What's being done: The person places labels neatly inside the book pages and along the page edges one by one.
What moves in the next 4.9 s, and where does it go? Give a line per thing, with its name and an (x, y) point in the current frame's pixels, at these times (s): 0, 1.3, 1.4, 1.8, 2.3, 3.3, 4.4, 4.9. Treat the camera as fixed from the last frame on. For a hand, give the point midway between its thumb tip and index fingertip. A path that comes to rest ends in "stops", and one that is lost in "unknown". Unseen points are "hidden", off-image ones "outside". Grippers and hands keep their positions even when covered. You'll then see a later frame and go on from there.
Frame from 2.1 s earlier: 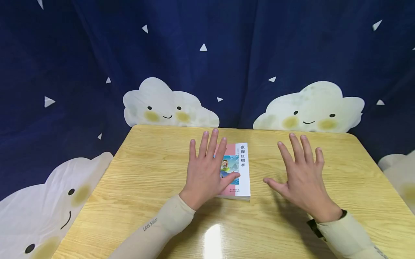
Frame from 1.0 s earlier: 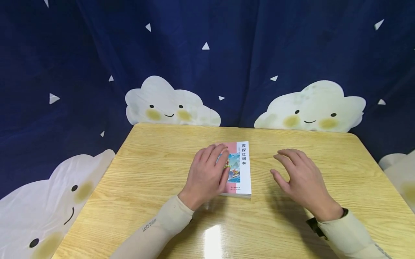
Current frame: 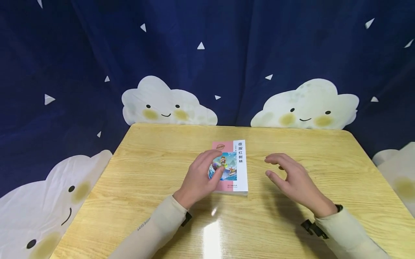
left hand: (224, 160) (223, 162) (222, 163) (222, 164) (227, 165) (241, 165) (247, 174) (245, 175)

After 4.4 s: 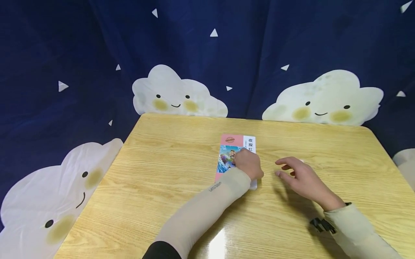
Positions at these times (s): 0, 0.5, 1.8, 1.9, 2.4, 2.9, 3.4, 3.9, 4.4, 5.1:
paperback book with pink illustrated cover: (237, 160) (237, 160) (238, 158) (238, 158) (242, 158) (250, 158) (252, 159) (253, 159) (246, 158) (239, 155)
left hand: (257, 169) (255, 170) (248, 159) (247, 159) (250, 156) (258, 155) (257, 155) (252, 152) (229, 147) (212, 152)
right hand: (277, 167) (279, 168) (280, 169) (280, 169) (277, 168) (279, 167) (277, 167) (271, 163) (255, 155) (233, 157)

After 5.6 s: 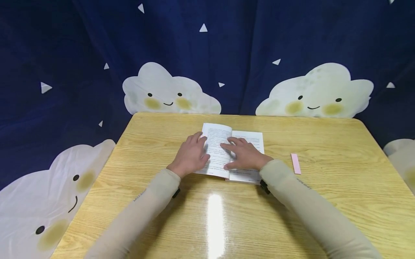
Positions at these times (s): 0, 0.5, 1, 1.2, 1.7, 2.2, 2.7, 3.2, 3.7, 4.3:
left hand: (209, 147) (222, 157) (219, 158) stops

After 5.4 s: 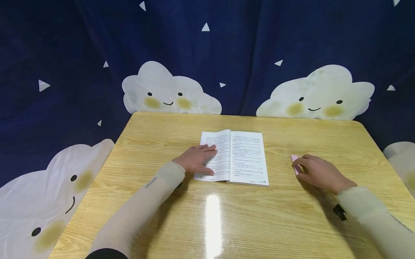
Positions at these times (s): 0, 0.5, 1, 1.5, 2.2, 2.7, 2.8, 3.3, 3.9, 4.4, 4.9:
right hand: (296, 171) (300, 168) (299, 167) (302, 164) (301, 162) (306, 165) (306, 164) (301, 161) (299, 162) stops

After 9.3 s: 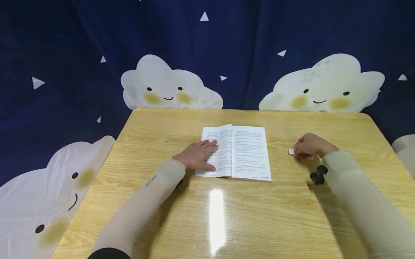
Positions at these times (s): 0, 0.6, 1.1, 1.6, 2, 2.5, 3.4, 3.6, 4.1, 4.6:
single pink sticky label: hidden hidden hidden (291, 147) (280, 141) (269, 136) (266, 134) stops
right hand: (295, 153) (295, 152) (295, 152) (292, 147) (282, 141) (273, 136) (268, 133) stops

